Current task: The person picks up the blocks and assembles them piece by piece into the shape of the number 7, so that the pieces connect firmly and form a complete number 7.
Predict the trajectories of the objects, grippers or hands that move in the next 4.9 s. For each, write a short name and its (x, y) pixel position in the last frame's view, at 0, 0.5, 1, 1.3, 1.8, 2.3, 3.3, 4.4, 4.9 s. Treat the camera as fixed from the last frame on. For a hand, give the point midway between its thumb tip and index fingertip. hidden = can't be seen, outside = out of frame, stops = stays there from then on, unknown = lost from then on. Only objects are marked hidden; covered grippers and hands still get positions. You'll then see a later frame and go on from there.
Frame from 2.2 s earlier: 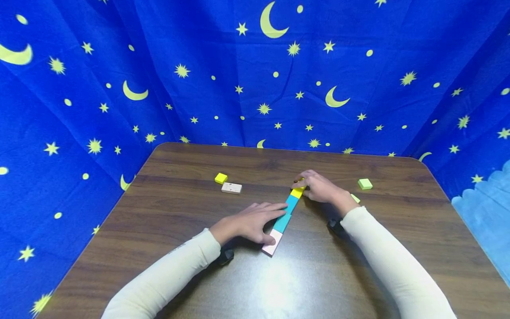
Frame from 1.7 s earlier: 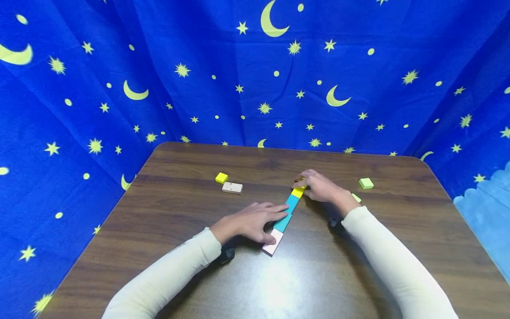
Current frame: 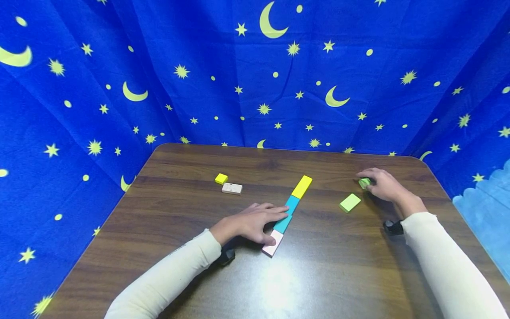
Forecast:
small light green square block: (364, 183) (366, 185) (367, 185) (366, 183) (349, 173) (328, 171) (315, 172) (310, 172) (309, 172)
right hand: (360, 181) (362, 184) (362, 183) (361, 182) (345, 172) (325, 171) (315, 171) (309, 172) (309, 173)

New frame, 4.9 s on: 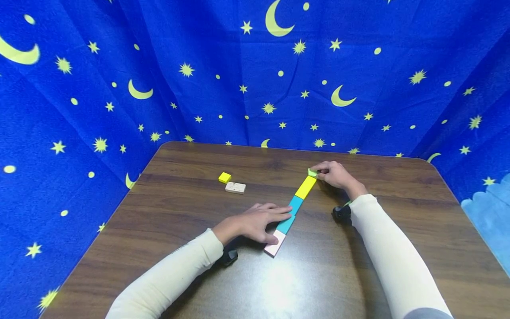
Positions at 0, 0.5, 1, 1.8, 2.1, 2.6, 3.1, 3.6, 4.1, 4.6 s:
light green rectangular block: (353, 204) (353, 204) (353, 204) (354, 205) (354, 205) (353, 204) (349, 193) (332, 167) (307, 163) (294, 165)
right hand: (313, 173) (324, 168) (344, 187) (351, 207) (348, 207) (348, 206) (345, 193) (329, 168) (304, 163) (290, 164)

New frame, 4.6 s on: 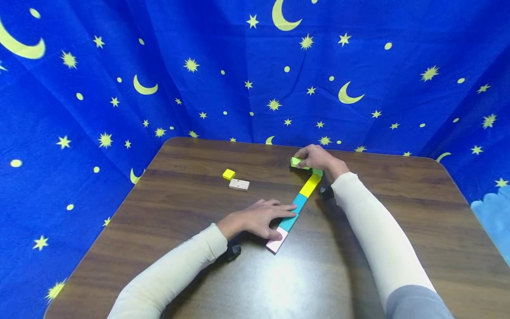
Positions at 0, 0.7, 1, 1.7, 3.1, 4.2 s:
right hand: (295, 162) (297, 166) (297, 166) (300, 166) (302, 166) (315, 167)

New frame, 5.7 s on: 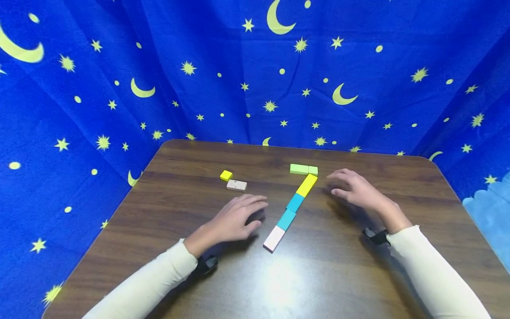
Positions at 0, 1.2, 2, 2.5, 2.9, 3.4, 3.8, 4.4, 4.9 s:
pale pink block with dark specks: (237, 185) hidden (239, 186) (239, 186) (240, 185) (248, 183) (259, 176) (266, 171) (277, 169)
left hand: (263, 214) (245, 196) (238, 183) (236, 185) (238, 186) (246, 183) (257, 176) (263, 171) (275, 169)
right hand: (328, 184) (303, 177) stops

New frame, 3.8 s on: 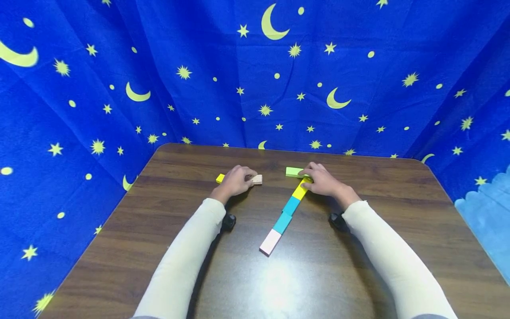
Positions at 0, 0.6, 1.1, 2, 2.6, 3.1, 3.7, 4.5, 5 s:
pale pink block with dark specks: (255, 179) (261, 174) (273, 172) (278, 171) stops
left hand: (253, 179) (259, 174) (271, 172) (277, 171) (277, 170) (275, 168) (273, 170) (259, 165) (231, 174)

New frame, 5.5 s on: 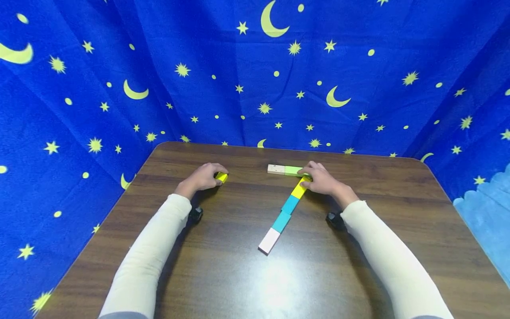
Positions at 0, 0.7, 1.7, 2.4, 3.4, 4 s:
small yellow square block: (222, 177) (223, 177) (233, 171) (252, 168) (263, 168) (264, 168)
left hand: (222, 178) (223, 177) (234, 172) (253, 168) (263, 167) (262, 170)

